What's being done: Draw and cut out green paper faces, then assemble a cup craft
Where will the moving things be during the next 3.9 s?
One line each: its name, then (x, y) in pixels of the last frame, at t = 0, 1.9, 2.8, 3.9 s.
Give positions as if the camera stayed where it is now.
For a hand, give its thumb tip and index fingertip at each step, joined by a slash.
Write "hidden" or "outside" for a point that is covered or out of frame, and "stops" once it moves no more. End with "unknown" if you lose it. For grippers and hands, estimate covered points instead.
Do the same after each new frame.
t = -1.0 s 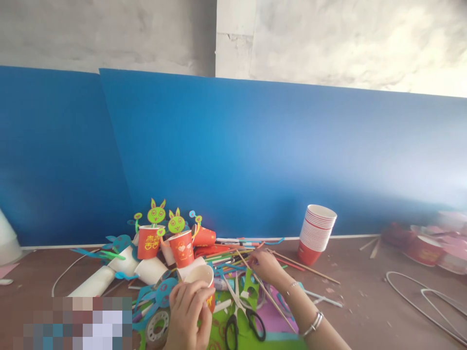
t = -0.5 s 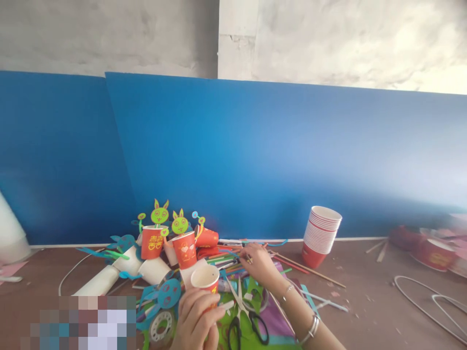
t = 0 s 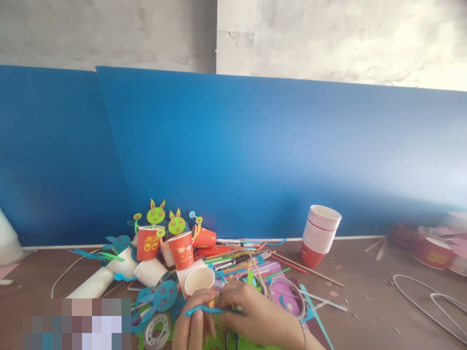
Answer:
blue drinking straw: (212, 310) (212, 330) (212, 331) (209, 339)
left hand: (194, 313)/(210, 299) (208, 307)/(216, 307) (210, 308)/(217, 310) (204, 307)/(215, 308)
right hand: (223, 316)/(210, 324) (263, 255)/(257, 257) (259, 266)/(249, 264) (237, 265)/(229, 261)

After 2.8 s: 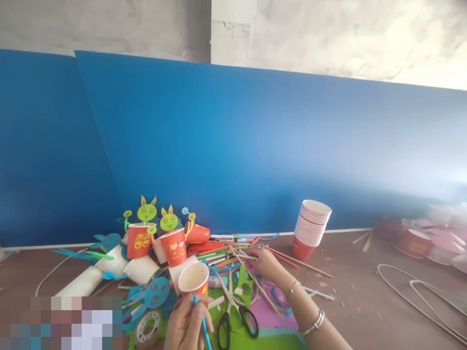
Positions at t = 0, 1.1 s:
right hand: (252, 260)/(243, 259) (230, 260)/(223, 257)

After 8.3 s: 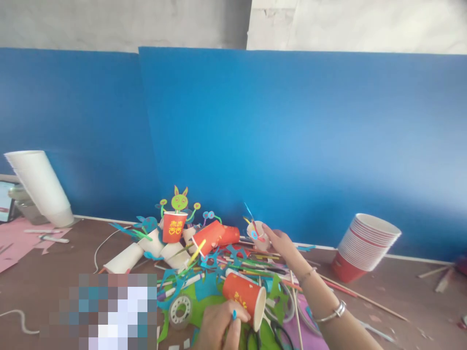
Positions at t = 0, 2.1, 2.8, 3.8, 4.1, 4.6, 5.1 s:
blue drinking straw: (235, 316) (237, 320) (237, 319) (236, 330) (235, 332) (231, 345) (216, 246)
green drinking straw: hidden hidden hidden hidden hidden (189, 245) (247, 256)
white cup craft with blue paper face: (262, 236) hidden hidden (285, 257) stops
red cup craft with green bunny face: (209, 238) (250, 226) (240, 228) (268, 234) stops
left hand: (234, 319)/(247, 323) (237, 325)/(247, 324) (238, 325)/(251, 329) (238, 335)/(249, 337) (238, 341)/(248, 339) (234, 320)/(246, 329) (226, 246)/(227, 245)
right hand: (262, 225)/(261, 236) (258, 235)/(263, 224) (248, 237)/(243, 213) (203, 269)/(199, 272) (197, 271)/(190, 272) (209, 247)/(205, 252) (270, 262)/(262, 260)

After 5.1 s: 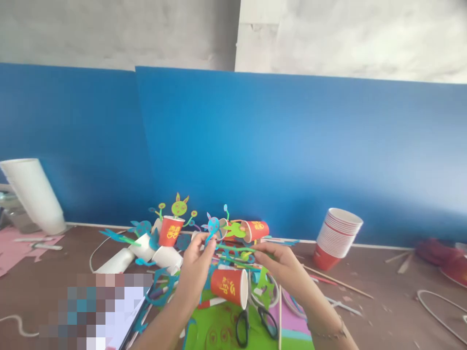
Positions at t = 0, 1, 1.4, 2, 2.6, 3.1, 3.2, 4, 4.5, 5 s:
blue drinking straw: (207, 241) (222, 302) (224, 292) (220, 298) (224, 290) (224, 291) (224, 291) (222, 291) (225, 297) (225, 297)
green drinking straw: (235, 249) (234, 284) (233, 284) (232, 283) (237, 273) (237, 269) (237, 269) (243, 263) (244, 260) (247, 254)
left hand: (216, 240)/(216, 240) (249, 264)/(241, 287) (246, 259)/(242, 277) (246, 258)/(242, 278) (246, 260)/(247, 276) (245, 260)/(239, 281) (244, 259)/(237, 282) (246, 262)/(247, 278) (244, 259)/(243, 274) (246, 261)/(236, 282)
right hand: (254, 252)/(248, 252) (243, 252)/(242, 268) (243, 253)/(247, 273) (244, 251)/(241, 268) (243, 252)/(246, 269) (242, 254)/(244, 270) (242, 253)/(243, 269) (242, 250)/(247, 270) (245, 247)/(246, 267) (240, 250)/(238, 266)

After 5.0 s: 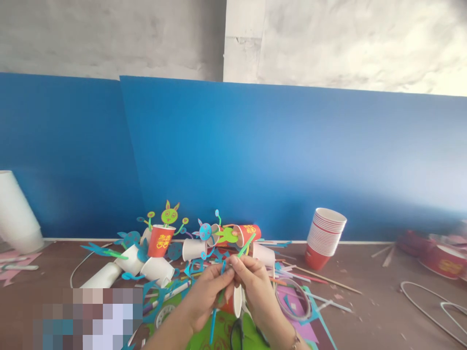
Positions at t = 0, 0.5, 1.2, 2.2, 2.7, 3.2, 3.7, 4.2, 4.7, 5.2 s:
blue drinking straw: (216, 306) (213, 300) (216, 303) (214, 302) (213, 305) (216, 302) (222, 307) (216, 303) (215, 301) (217, 296)
green drinking straw: (238, 259) (235, 263) (236, 261) (240, 259) (240, 263) (244, 255) (247, 258) (257, 258) stops
left hand: (237, 266)/(228, 289) (236, 263)/(234, 282) (236, 264)/(234, 282) (237, 269)/(238, 284) (236, 268)/(238, 287) (235, 262)/(236, 288) (233, 267)/(244, 276) (239, 265)/(239, 282) stops
right hand: (231, 256)/(230, 272) (233, 256)/(231, 269) (232, 255)/(228, 270) (232, 258)/(245, 284) (238, 251)/(228, 259) (233, 254)/(232, 274) (229, 265)/(228, 263) (235, 255)/(243, 270) (234, 255)/(241, 270) (233, 257)/(239, 276)

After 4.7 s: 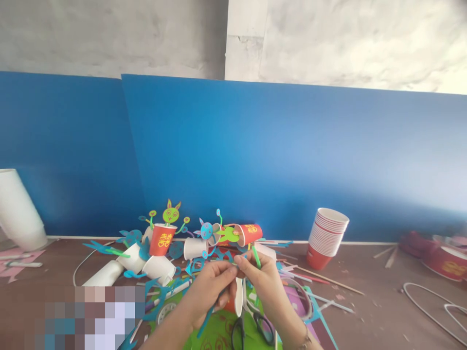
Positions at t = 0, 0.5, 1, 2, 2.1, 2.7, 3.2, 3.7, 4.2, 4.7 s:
blue drinking straw: (216, 299) (218, 295) (223, 290) (235, 268) (235, 267) (239, 263) (243, 258) (244, 257) (223, 252) (211, 253)
green drinking straw: (257, 258) (256, 260) (258, 259) (260, 257) (256, 259) (257, 258) (254, 262) (253, 265) (253, 288) (239, 286)
left hand: (240, 264)/(242, 280) (240, 264)/(241, 281) (238, 263)/(240, 282) (238, 263)/(239, 280) (238, 263)/(240, 280) (237, 264)/(239, 280) (239, 264)/(237, 281) (239, 264)/(239, 279) (218, 246)/(220, 247) (229, 249)/(227, 257)
right hand: (236, 255)/(242, 269) (234, 256)/(241, 275) (236, 254)/(241, 271) (237, 253)/(235, 263) (236, 254)/(238, 272) (237, 252)/(233, 262) (234, 257)/(239, 276) (232, 257)/(241, 278) (247, 241)/(235, 251) (235, 249)/(220, 256)

